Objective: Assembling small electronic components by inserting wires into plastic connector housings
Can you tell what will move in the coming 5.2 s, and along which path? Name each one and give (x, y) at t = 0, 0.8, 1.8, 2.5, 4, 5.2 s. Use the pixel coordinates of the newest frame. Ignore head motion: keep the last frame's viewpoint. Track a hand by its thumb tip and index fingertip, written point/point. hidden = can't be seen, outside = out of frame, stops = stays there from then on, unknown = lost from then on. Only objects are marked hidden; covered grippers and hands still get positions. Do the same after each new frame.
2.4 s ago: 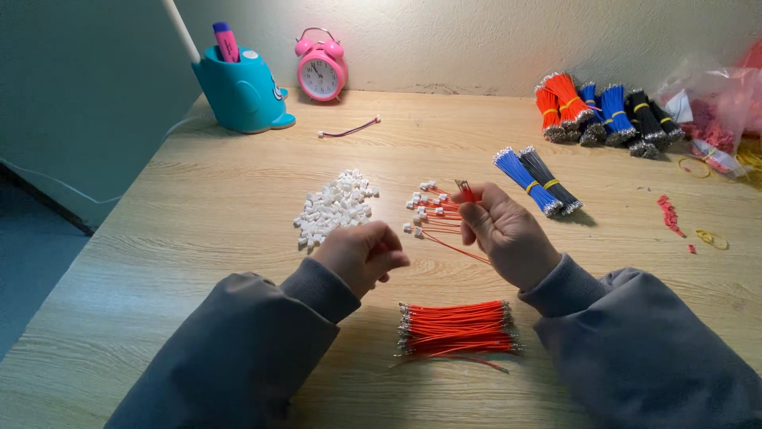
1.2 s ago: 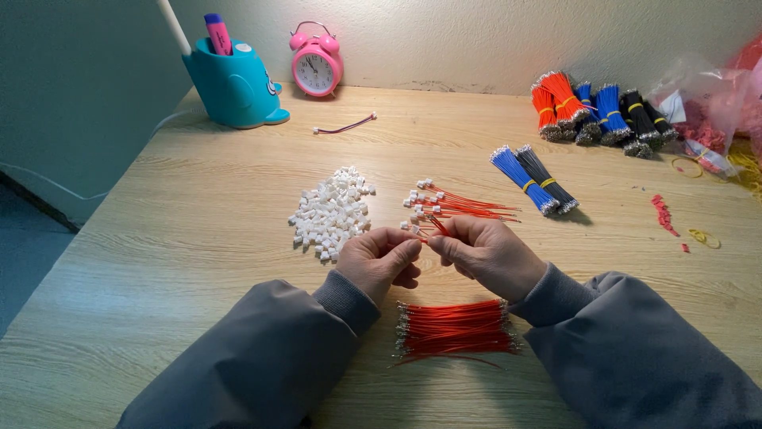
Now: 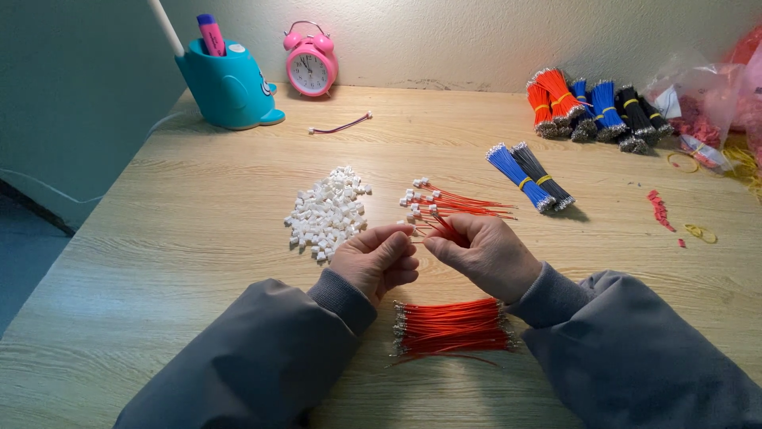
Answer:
small bunch of red wires: (446, 226) (444, 231) (437, 238) (455, 203) (440, 233) (435, 238)
red wire: hidden (423, 243) (422, 245) (437, 251) hidden hidden
left hand: (406, 236)/(409, 230) (403, 240)/(410, 232) (411, 245)/(412, 236) (372, 250)/(363, 249) (401, 236)/(406, 232) (410, 244)/(408, 236)
right hand: (428, 244)/(424, 243) (428, 243)/(427, 244) (424, 247)/(426, 250) (448, 209)/(440, 203) (424, 243)/(424, 250) (423, 243)/(423, 253)

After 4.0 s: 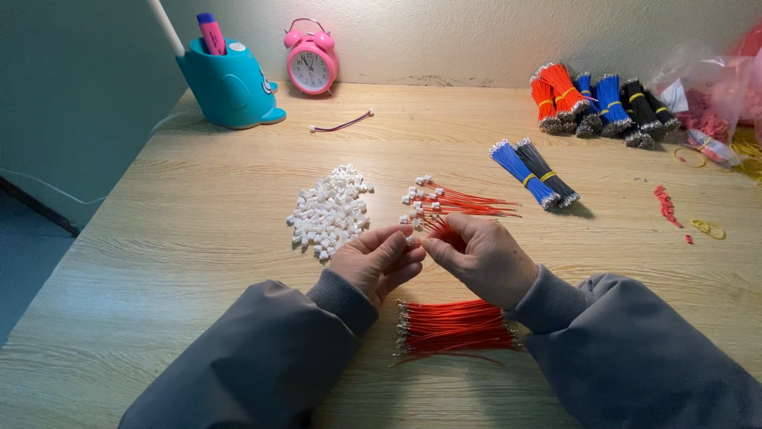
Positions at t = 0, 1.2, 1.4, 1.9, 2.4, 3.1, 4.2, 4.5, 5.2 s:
small bunch of red wires: (443, 231) (438, 236) (436, 238) (455, 207) (455, 208) (431, 239) (437, 230) stops
red wire: (423, 242) (423, 244) (421, 244) (440, 248) (440, 248) hidden hidden hidden hidden
left hand: (404, 234)/(409, 230) (413, 243)/(411, 234) (414, 245)/(412, 237) (364, 243)/(363, 232) (366, 253)/(358, 251) (411, 247)/(410, 244) (395, 235)/(404, 229) (390, 232)/(399, 230) (405, 244)/(407, 233)
right hand: (427, 241)/(427, 248) (426, 241)/(426, 251) (429, 248)/(427, 255) (444, 207)/(439, 209) (448, 213)/(445, 218) (419, 248)/(420, 257) (426, 241)/(423, 248) (422, 244)/(421, 254) (428, 242)/(429, 252)

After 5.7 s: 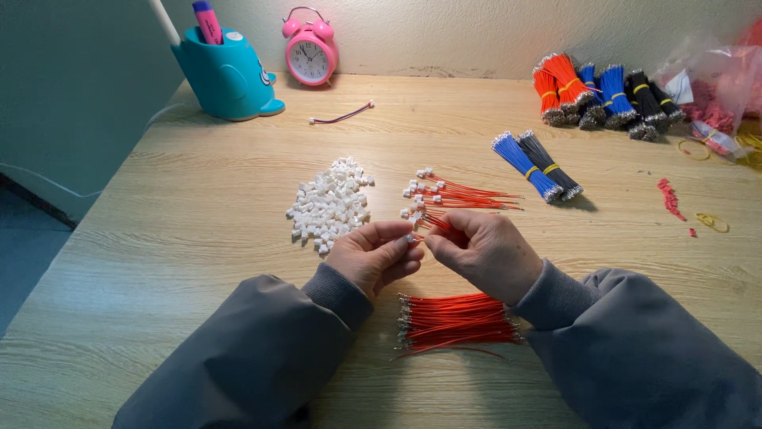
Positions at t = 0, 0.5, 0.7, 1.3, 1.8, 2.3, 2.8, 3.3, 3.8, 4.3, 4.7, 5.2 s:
small bunch of red wires: (441, 225) (435, 232) (434, 235) (451, 206) (436, 223) (421, 236) (430, 233) (436, 227) (436, 233) (435, 238) (432, 233) (437, 217)
white connector housing: hidden hidden hidden hidden hidden (410, 241) (411, 242) (411, 243) (412, 244) (417, 247) (406, 242) (391, 235)
red wire: (421, 240) (423, 242) (421, 244) (438, 250) (438, 250) hidden hidden hidden hidden hidden hidden hidden
red wire: hidden hidden hidden hidden hidden hidden hidden (424, 243) (431, 245) (429, 247) (418, 246) (407, 237)
left hand: (407, 240)/(410, 228) (410, 242)/(411, 232) (412, 243)/(411, 232) (337, 262)/(335, 244) (373, 254)/(370, 253) (414, 246)/(414, 241) (412, 241)/(413, 235) (397, 232)/(406, 227) (402, 238)/(412, 233) (405, 243)/(414, 237) (408, 243)/(417, 237) (394, 224)/(391, 198)
right hand: (429, 237)/(430, 246) (429, 236)/(431, 244) (427, 240)/(426, 247) (444, 211)/(440, 216) (435, 226)/(433, 233) (426, 239)/(425, 248) (427, 239)/(423, 241) (429, 235)/(426, 242) (432, 238)/(430, 249) (431, 240)/(429, 253) (428, 242)/(430, 252) (431, 227)/(431, 234)

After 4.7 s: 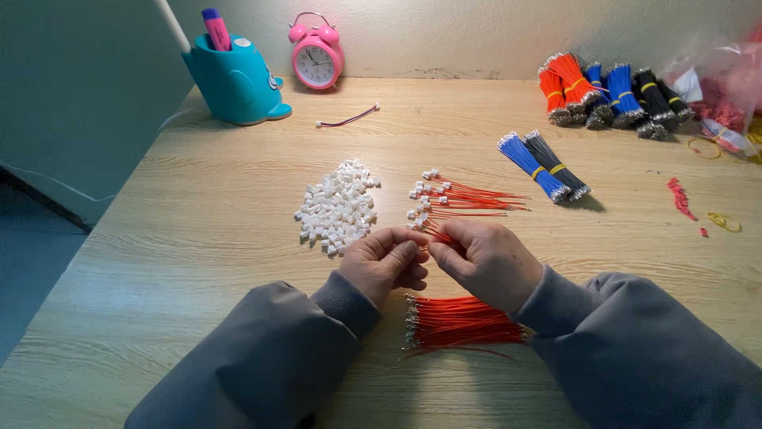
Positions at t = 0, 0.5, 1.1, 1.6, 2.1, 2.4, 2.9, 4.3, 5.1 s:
small bunch of red wires: (439, 235) (444, 218) (500, 198) (458, 226) (433, 230) (430, 232) (447, 226) (441, 242) (441, 244)
white connector housing: (413, 243) (399, 236) (399, 236) (399, 236) hidden hidden hidden hidden hidden
left hand: (415, 244)/(424, 238) (401, 226)/(397, 200) (388, 232)/(385, 230) (414, 248)/(414, 230) (414, 241)/(411, 236) (411, 240)/(409, 238) (421, 242)/(418, 237) (422, 259)/(421, 240) (425, 261)/(425, 243)
right hand: (435, 244)/(437, 253) (438, 228)/(438, 235) (502, 199)/(496, 200) (449, 232)/(446, 244) (421, 239)/(422, 251) (419, 241)/(418, 251) (431, 247)/(431, 246) (436, 251)/(437, 263) (436, 252)/(442, 262)

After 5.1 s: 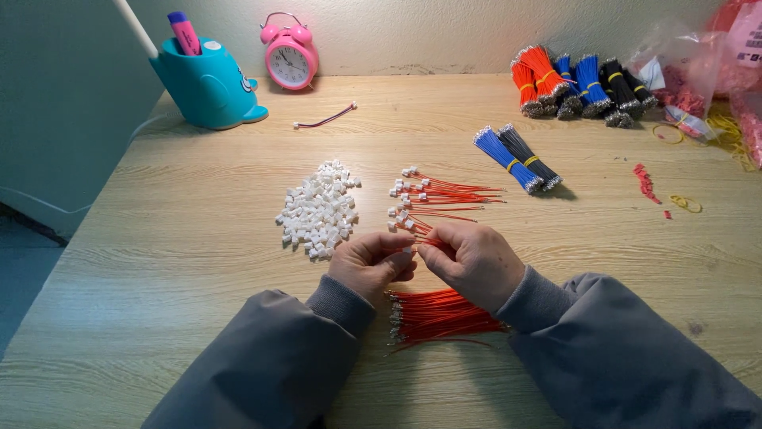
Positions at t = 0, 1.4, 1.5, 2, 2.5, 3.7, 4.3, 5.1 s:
small bunch of red wires: (426, 240) (434, 226) (433, 227) (415, 243) (416, 239) (427, 234) (420, 237) hidden
white connector housing: (413, 248) (406, 225) (406, 225) (406, 225) (406, 225) (406, 225) (406, 225) hidden
left hand: (412, 256)/(411, 239) (354, 242)/(347, 246) (354, 241)/(346, 244) (407, 244)/(405, 233) (408, 246)/(407, 241) (396, 238)/(404, 238) (403, 244)/(406, 240) (334, 228)/(336, 214)
right hand: (421, 247)/(428, 257) (430, 231)/(432, 234) (430, 230)/(430, 235) (419, 247)/(417, 255) (416, 241)/(412, 245) (420, 250)/(419, 255) (418, 251)/(417, 255) (435, 218)/(424, 217)

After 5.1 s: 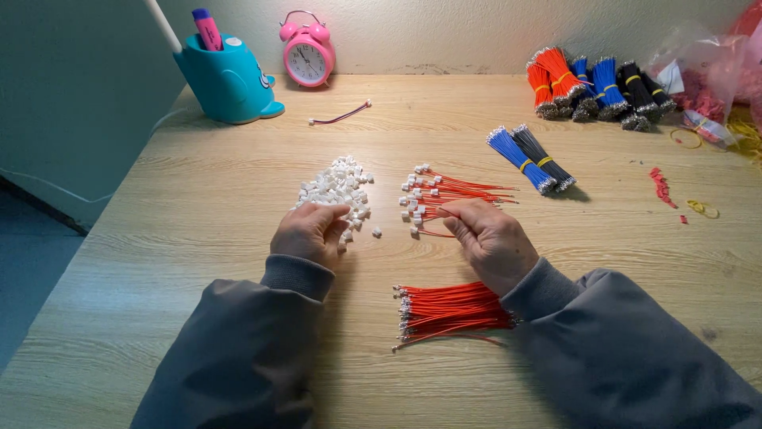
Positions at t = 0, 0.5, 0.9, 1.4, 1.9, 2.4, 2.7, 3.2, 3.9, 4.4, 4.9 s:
white connector housing: (376, 231) (387, 234) (396, 236) (410, 240) (410, 239) (412, 239) (411, 240) (408, 238) (402, 233) stops
red wire: (443, 212) (432, 235) (425, 242) (422, 244) (424, 243) (426, 243) (420, 242) (410, 241) (440, 237) stops
left hand: (347, 222)/(349, 208) (385, 236)/(378, 236) (408, 227)/(409, 226) (407, 230)/(415, 230) (408, 230)/(414, 235) (406, 231)/(411, 239) (405, 228)/(409, 240) (404, 229)/(408, 240) (395, 227)/(389, 213) (407, 233)/(402, 223) (434, 296)/(423, 288)
right hand: (447, 214)/(436, 213) (435, 231)/(437, 235) (427, 243)/(420, 240) (430, 244)/(425, 246) (430, 244)/(426, 247) (429, 245)/(428, 247) (420, 245)/(422, 243) (413, 245)/(414, 244) (430, 313)/(443, 299) (443, 253)/(440, 253) (441, 248)/(431, 254)

